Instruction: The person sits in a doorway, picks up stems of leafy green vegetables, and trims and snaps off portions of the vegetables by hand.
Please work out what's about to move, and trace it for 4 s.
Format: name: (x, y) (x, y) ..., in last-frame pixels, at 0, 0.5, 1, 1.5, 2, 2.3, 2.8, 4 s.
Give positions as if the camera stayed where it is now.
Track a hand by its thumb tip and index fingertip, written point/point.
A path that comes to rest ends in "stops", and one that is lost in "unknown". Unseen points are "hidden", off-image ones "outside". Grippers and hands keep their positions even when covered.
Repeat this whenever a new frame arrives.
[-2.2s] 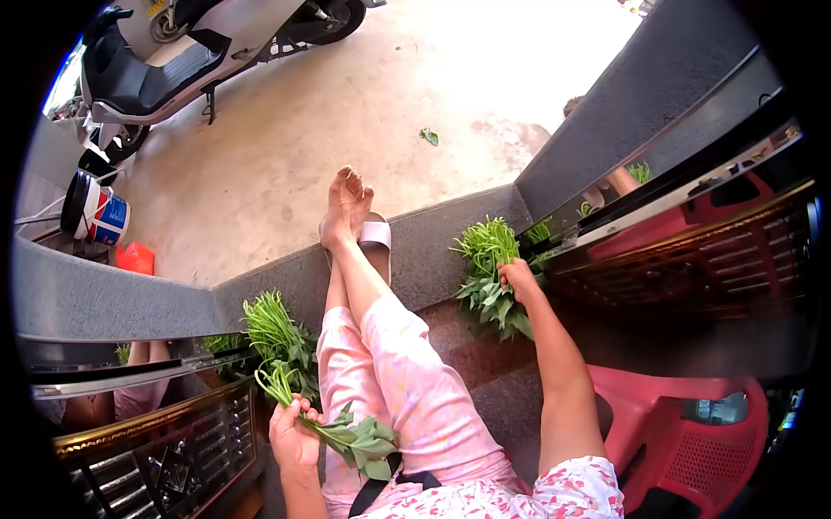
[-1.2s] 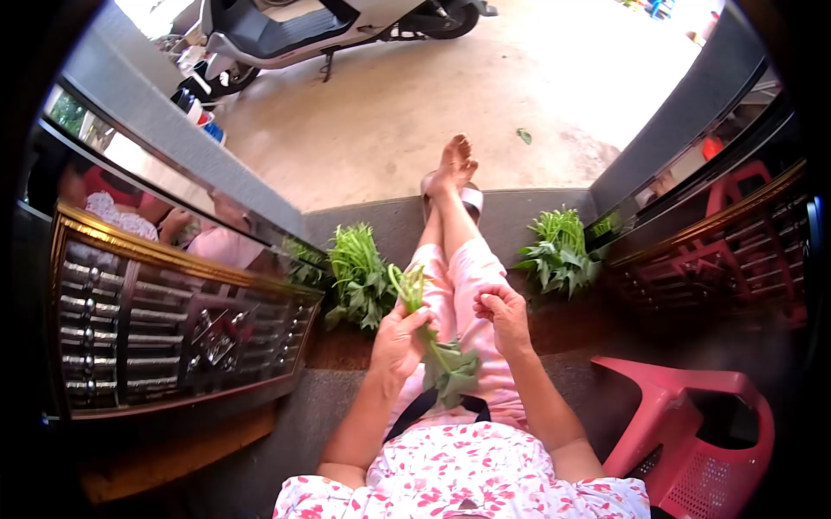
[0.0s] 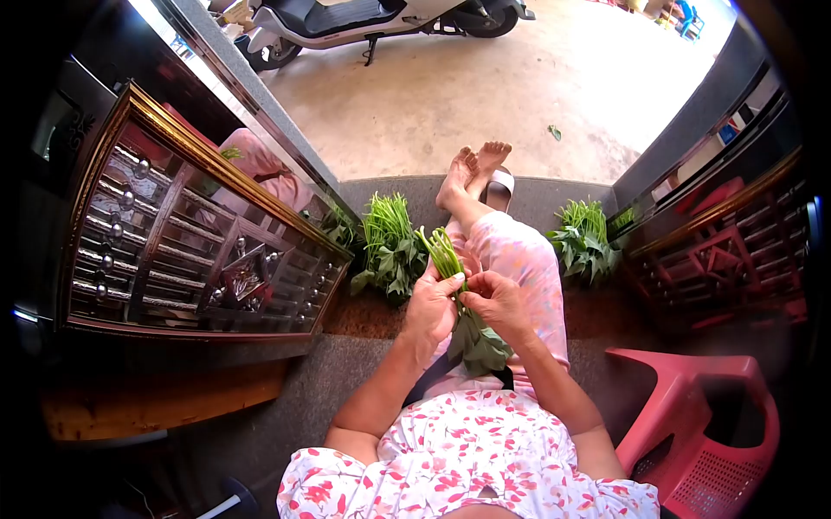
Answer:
bunch of leafy green stems: (464, 309) (465, 309) (467, 311) (452, 310) (439, 310) (444, 308) (454, 308) (440, 307)
bunch of leafy green stems: hidden hidden hidden (509, 320) (534, 319) (528, 325) (537, 324) (535, 313)
left hand: (457, 274)/(459, 261) (460, 273)/(460, 259) (463, 281)/(465, 270) (449, 276)/(450, 266) (429, 270)/(430, 262) (435, 271)/(434, 262) (448, 273)/(447, 264) (429, 267)/(425, 260)
right hand: (464, 294)/(467, 287) (466, 302)/(470, 288) (479, 309)/(479, 292) (493, 291)/(485, 284) (535, 261)/(530, 270) (517, 268)/(511, 280) (509, 272)/(505, 280) (533, 265)/(533, 272)

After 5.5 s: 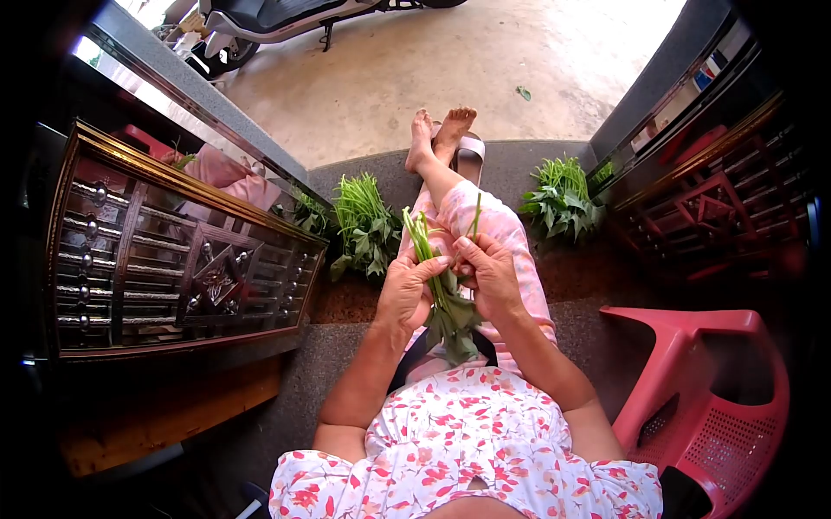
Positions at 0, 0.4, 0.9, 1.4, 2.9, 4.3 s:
bunch of leafy green stems: (439, 288) (417, 286) (411, 286) (409, 283) (431, 279) (377, 281)
bunch of leafy green stems: (470, 266) (491, 253) (494, 254) (493, 261) (460, 280) (504, 274)
left hand: (443, 255)/(444, 250) (401, 246)/(407, 242) (390, 241)/(401, 235) (382, 241)/(395, 236) (429, 248)/(435, 232) (348, 239)/(355, 241)
right hand: (464, 240)/(460, 245) (507, 223)/(502, 227) (502, 221)/(490, 228) (501, 220)/(492, 226) (443, 259)/(444, 262) (525, 218)/(522, 229)

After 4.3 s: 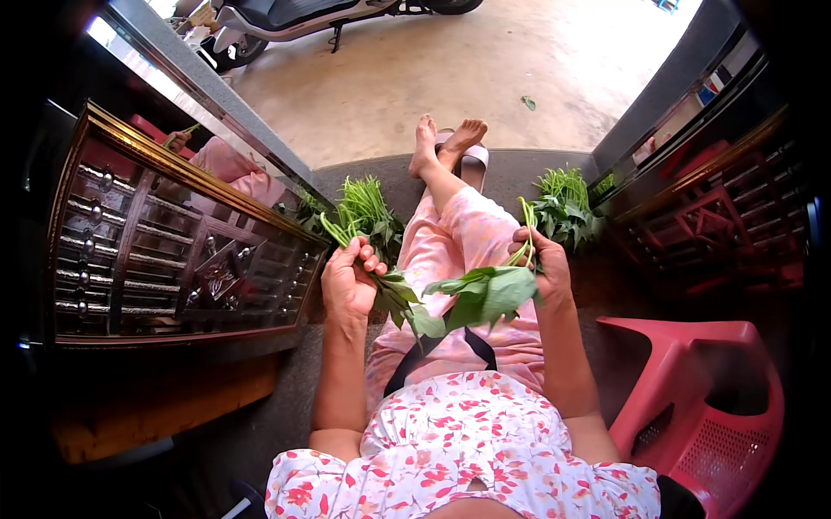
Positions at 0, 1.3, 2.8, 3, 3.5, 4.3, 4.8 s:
bunch of leafy green stems: (380, 282) (400, 287) (438, 284) (429, 279) (375, 264) (389, 274) (389, 274)
bunch of leafy green stems: (506, 279) (511, 261) (475, 278) (484, 279) (514, 269) (526, 265) (520, 269)
left hand: (354, 238)/(361, 241) (377, 241)/(384, 244) (445, 259)/(451, 256) (427, 249)/(433, 248) (339, 237)/(347, 236) (358, 240)/(366, 239) (362, 240)/(374, 240)
right hand: (528, 225)/(526, 236) (523, 229)/(515, 219) (459, 252)/(459, 253) (476, 246)/(478, 251) (537, 224)/(532, 233) (524, 235)/(524, 243) (523, 233)/(514, 236)

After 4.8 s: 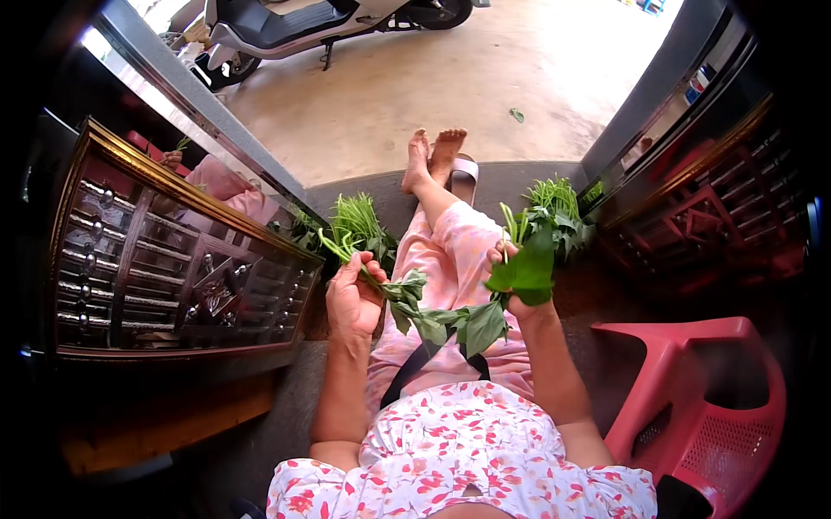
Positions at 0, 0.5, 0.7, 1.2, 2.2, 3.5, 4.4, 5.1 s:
bunch of leafy green stems: (382, 288) (381, 288) (390, 284) (411, 281) (402, 287) (390, 301) (409, 294) (429, 293)
bunch of leafy green stems: (509, 279) (499, 285) (495, 282) (457, 286) (473, 288) (491, 289) (479, 287) (468, 291)
left hand: (355, 256)/(366, 256) (365, 253)/(375, 253) (380, 253)/(390, 256) (420, 269)/(427, 270) (403, 264)/(411, 263) (378, 257)/(380, 259) (412, 265)/(411, 262) (450, 278)/(449, 280)
right hand: (511, 244)/(502, 248) (510, 235)/(505, 245) (495, 246)/(493, 252) (434, 280)/(431, 276) (458, 273)/(459, 277) (503, 251)/(503, 253) (478, 259)/(472, 257) (448, 276)/(450, 277)

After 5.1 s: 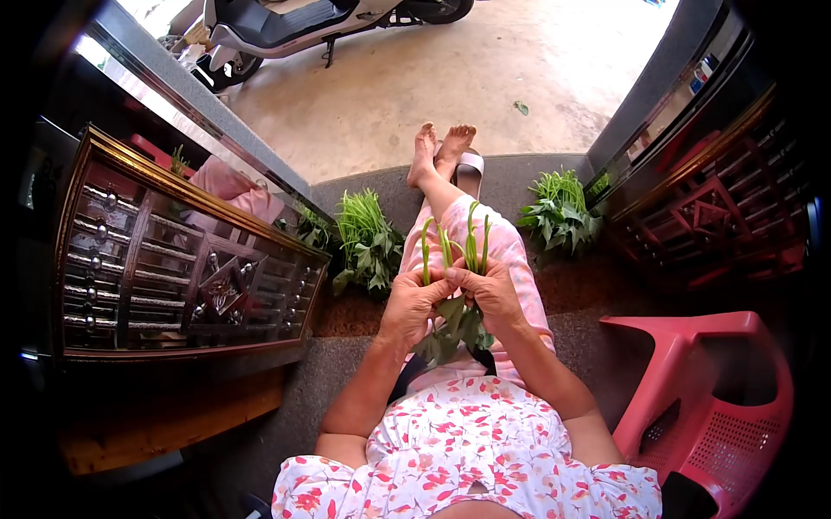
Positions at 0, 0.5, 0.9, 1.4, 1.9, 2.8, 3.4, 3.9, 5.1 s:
bunch of leafy green stems: (434, 288) (394, 297) (394, 298) (394, 299) (402, 297) (404, 301) (411, 296) (431, 288) (393, 293)
bunch of leafy green stems: (473, 285) (496, 276) (499, 275) (505, 286) (508, 291) (502, 294) (490, 292) (467, 290) (507, 285)
left hand: (455, 273)/(454, 275) (398, 259)/(401, 258) (394, 258)/(396, 258) (392, 256)/(396, 256) (388, 253)/(398, 258) (392, 251)/(404, 258) (404, 255)/(409, 258) (457, 279)/(455, 280) (362, 248)/(380, 252)
right hand: (452, 270)/(455, 271) (499, 241)/(499, 247) (519, 233)/(512, 237) (525, 231)/(517, 241) (517, 232)/(520, 247) (506, 241)/(512, 251) (486, 250)/(493, 256) (459, 260)/(459, 266) (521, 231)/(515, 247)

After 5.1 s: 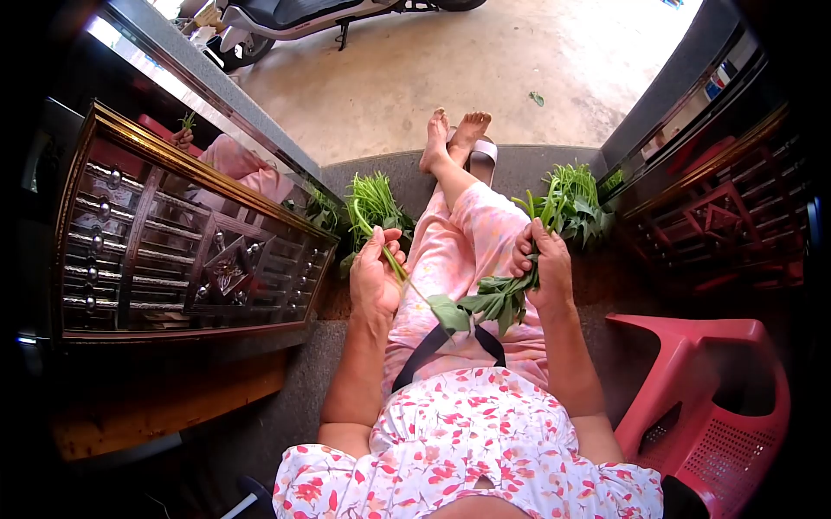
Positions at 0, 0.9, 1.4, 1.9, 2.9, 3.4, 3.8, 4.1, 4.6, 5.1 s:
bunch of leafy green stems: (405, 278) (406, 247) (403, 246) (399, 250) (417, 267) (421, 270) (454, 267) (460, 251) (443, 260) (427, 267)
bunch of leafy green stems: (522, 275) (526, 271) (526, 269) (525, 270) (523, 272) (504, 271) (488, 271) (486, 273) (488, 276) (504, 279)
left hand: (375, 230)/(393, 235) (383, 234)/(393, 233) (369, 232)/(383, 231) (364, 226)/(376, 234) (379, 229)/(390, 244) (390, 230)/(398, 246) (455, 243)/(449, 261) (472, 248)/(469, 261) (484, 262)/(487, 261) (417, 230)/(432, 235)
right hand: (539, 221)/(532, 237) (524, 230)/(526, 230) (526, 229)/(528, 229) unknown

